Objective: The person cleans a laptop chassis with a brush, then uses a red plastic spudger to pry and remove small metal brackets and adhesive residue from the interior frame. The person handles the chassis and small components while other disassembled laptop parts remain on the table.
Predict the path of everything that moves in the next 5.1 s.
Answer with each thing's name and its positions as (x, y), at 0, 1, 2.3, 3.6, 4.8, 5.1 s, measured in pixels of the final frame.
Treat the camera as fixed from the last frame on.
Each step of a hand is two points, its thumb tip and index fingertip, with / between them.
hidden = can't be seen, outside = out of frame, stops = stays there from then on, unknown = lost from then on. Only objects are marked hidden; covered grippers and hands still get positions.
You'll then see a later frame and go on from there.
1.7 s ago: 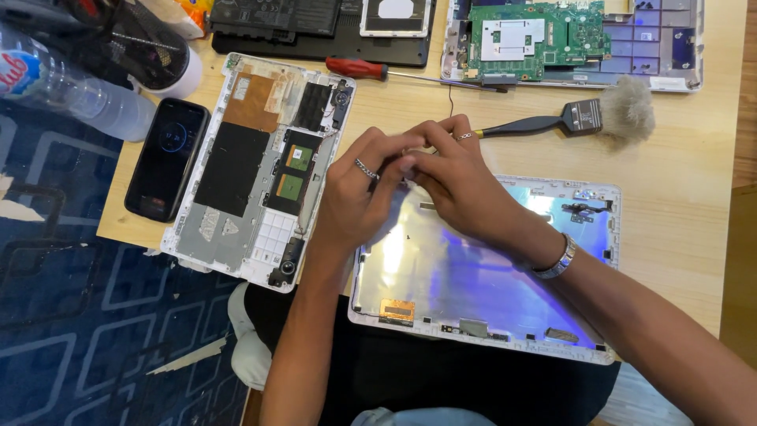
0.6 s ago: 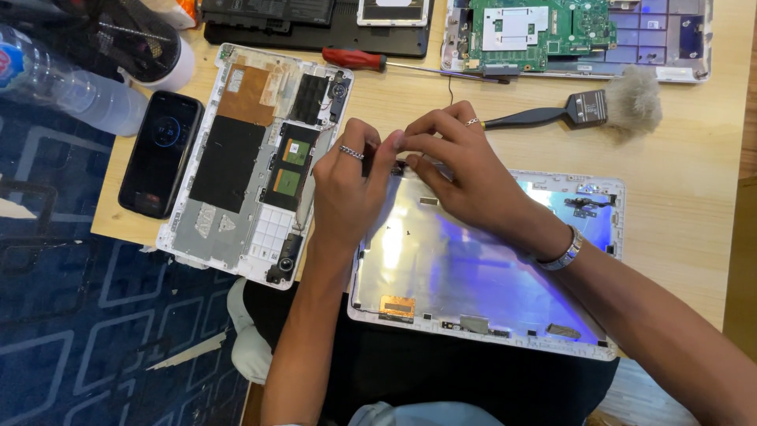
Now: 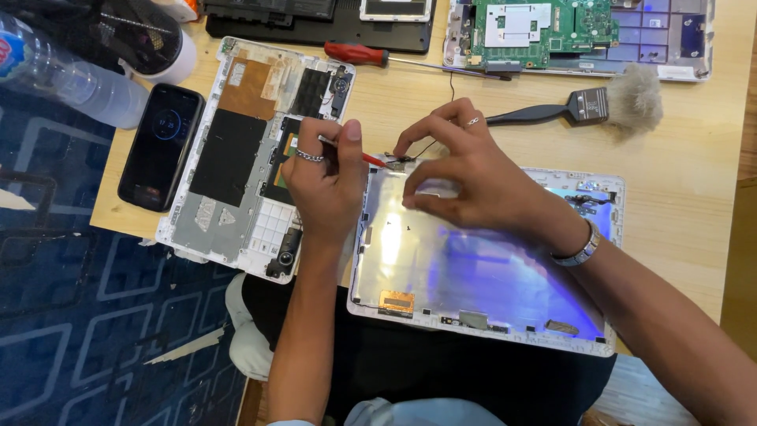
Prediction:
small red screwdriver: (360, 155) (405, 146) hidden (416, 136) (401, 142) (390, 145)
left hand: (354, 129)/(347, 150) (416, 134)/(405, 142) (438, 128)/(408, 151) (434, 134)/(425, 147) (436, 129)/(401, 150) (418, 123)/(384, 152)
right hand: (399, 209)/(407, 203) (428, 168)/(431, 168) (422, 155)/(429, 167) (416, 155)/(414, 163) (452, 139)/(436, 150) (454, 144)/(432, 163)

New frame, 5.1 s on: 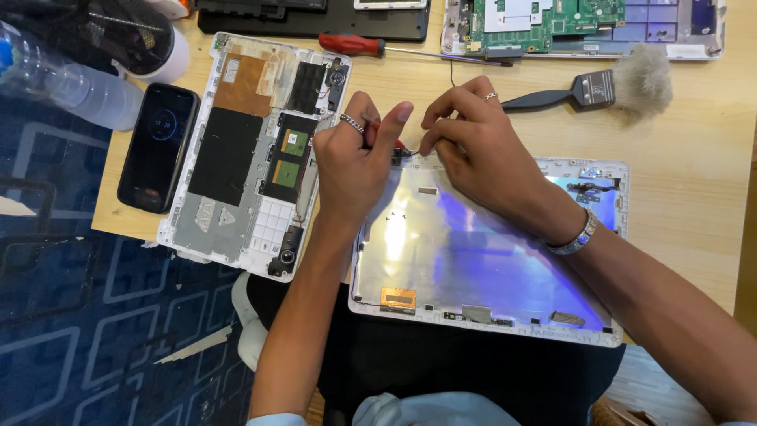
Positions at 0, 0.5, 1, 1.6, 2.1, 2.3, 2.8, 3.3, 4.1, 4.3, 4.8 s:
small red screwdriver: (377, 135) (384, 131) (391, 138) (389, 140) (385, 136) (380, 136) (377, 133) (356, 129) (349, 129) (347, 128) (334, 123)
small metal hinge bracket: (402, 155) (402, 155) (402, 155) (402, 155) (402, 155) (402, 155) (402, 155) (402, 155) (409, 142) (419, 129) (445, 100)
thin black wire: (452, 76) (452, 76) (452, 76) (452, 76) (452, 76) (452, 76) (452, 76) (452, 76) (396, 149) (405, 145) (423, 128)
left hand: (404, 111)/(372, 143) (415, 121)/(379, 143) (425, 127)/(383, 154) (426, 125)/(385, 150) (422, 124)/(403, 136) (411, 119)/(396, 133) (403, 118)/(391, 136) (387, 113)/(376, 134) (375, 114)/(372, 128) (373, 114)/(370, 128) (354, 109)/(356, 132)
right hand: (444, 133)/(423, 152) (440, 144)/(414, 150) (411, 150)/(411, 139) (406, 153)/(410, 137) (423, 141)/(416, 143) (429, 144)/(415, 143) (411, 158)/(416, 155) (393, 202)/(400, 197) (410, 134)/(412, 129) (424, 123)/(426, 119) (461, 92)/(475, 105)

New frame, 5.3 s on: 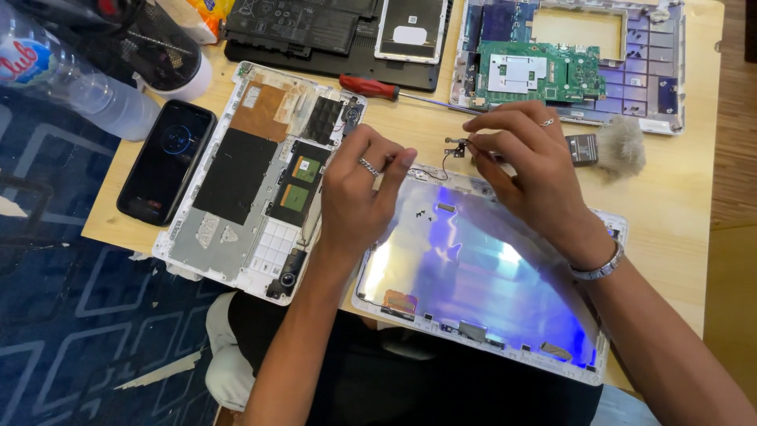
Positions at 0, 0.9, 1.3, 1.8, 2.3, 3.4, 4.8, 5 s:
small red screwdriver: (388, 159) (414, 167) (435, 206) (421, 209) hidden (398, 269) hidden hidden
small metal hinge bracket: (457, 147) (447, 165) (480, 123) (454, 155) stops
white laptop lid with foil lining: (491, 276) (491, 276) (491, 276) (491, 276) (487, 286) (504, 305) stops
thin black wire: (435, 175) (436, 174) (470, 188) (472, 198) (442, 192) (445, 220) (451, 218) (451, 218)
left hand: (408, 153)/(403, 164) (425, 168)/(428, 164) (445, 199)/(444, 192) (447, 209)/(451, 201) (386, 188)/(397, 184) (423, 251)/(422, 211) (396, 253)/(432, 212) (397, 252)/(433, 212)
right hand: (468, 150)/(474, 148) (460, 165)/(462, 162) (496, 120)/(504, 129) (485, 139)/(472, 127) (459, 203)/(457, 193) (468, 239)/(460, 225) (463, 228)/(466, 219) (465, 231)/(465, 219)

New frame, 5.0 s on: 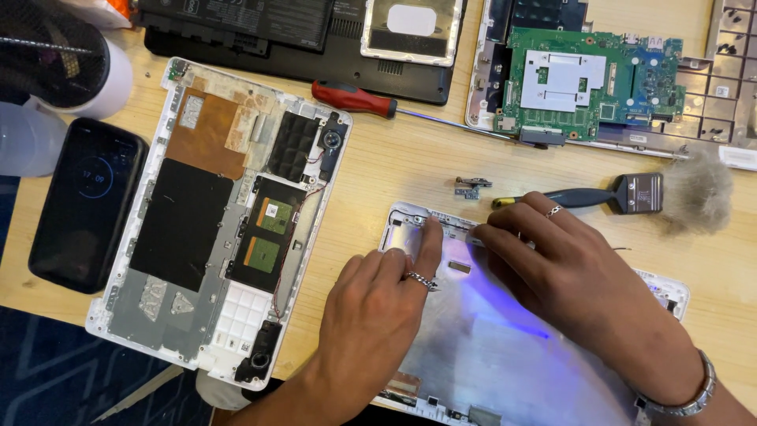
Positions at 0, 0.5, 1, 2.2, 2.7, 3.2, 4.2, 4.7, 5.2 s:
white laptop lid with foil lining: (518, 343) (514, 342) (512, 342) (514, 326) (513, 330) (508, 330) (500, 322) (494, 322) (503, 324)
thin black wire: (457, 227) (458, 227) (465, 228) (470, 217) (470, 220) (471, 217) (466, 214) (496, 229) (497, 221)
left hand: (389, 267)/(435, 221) (401, 272)/(440, 224) (394, 263)/(457, 229) (404, 265)/(458, 218) (406, 270)/(461, 218) (431, 253)/(465, 213) (420, 242)/(463, 210) (430, 252)/(466, 210) (435, 246)/(471, 203)
right hand: (474, 250)/(475, 235) (475, 253)/(478, 232) (481, 251)/(478, 234) (480, 236)/(473, 220) (478, 239)/(473, 224) (482, 236)/(479, 221) (475, 239)/(467, 216) (537, 231)/(530, 222) (513, 235)/(527, 236)

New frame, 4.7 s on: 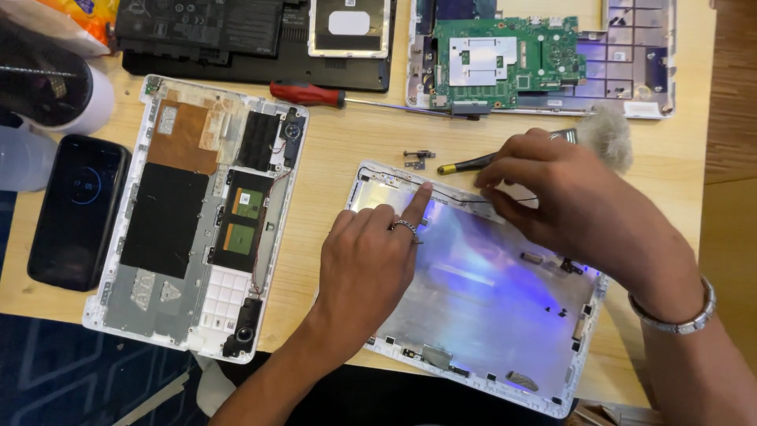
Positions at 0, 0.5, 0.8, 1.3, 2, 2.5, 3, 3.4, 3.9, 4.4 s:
white laptop lid with foil lining: (464, 284) (471, 283) (470, 280) (468, 276) (451, 279) (447, 281) (451, 285) (459, 287) stops
thin black wire: (457, 200) (456, 192) (453, 188) (448, 193) (437, 189) (440, 191) (451, 199) (453, 200) (462, 201) (465, 202)
left hand: (403, 230)/(429, 187) (407, 225)/(433, 180) (405, 224)/(433, 180) (404, 222)/(432, 180) (391, 221)/(416, 188) (400, 223)/(429, 180) (382, 239)/(434, 200) (380, 239)/(438, 199) stops
right hand: (490, 195)/(483, 188) (469, 201)/(481, 200) (463, 204)/(466, 190) (465, 209)/(463, 191) (461, 207)/(447, 190) (461, 202)/(447, 190) (467, 205)/(464, 196) (464, 201)/(478, 207) (483, 212)/(487, 203) (493, 226)/(487, 210)

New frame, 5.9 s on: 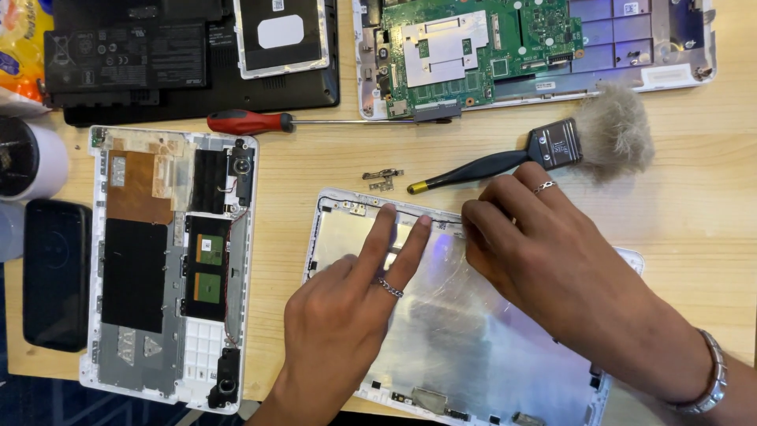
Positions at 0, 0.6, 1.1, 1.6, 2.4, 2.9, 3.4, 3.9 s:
small red screwdriver: hidden hidden hidden hidden (341, 207) (352, 196) (354, 194) (358, 195)
white laptop lid with foil lining: (461, 322) (465, 314) (464, 316) (463, 315) (447, 307) (461, 292) (466, 292) (467, 290)
thin black wire: (446, 221) (449, 221) (445, 216) (432, 216) stops
left hand: (342, 281)/(425, 223) (365, 266)/(426, 213) (357, 260)/(424, 211) (370, 262)/(384, 205) (342, 208)/(370, 195) (339, 201)/(355, 190) stops
right hand: (463, 223)/(474, 226) (461, 222)/(485, 237) (457, 243)/(434, 210) (438, 236)/(398, 200) (434, 230)/(401, 205) (442, 239)/(403, 200) stops

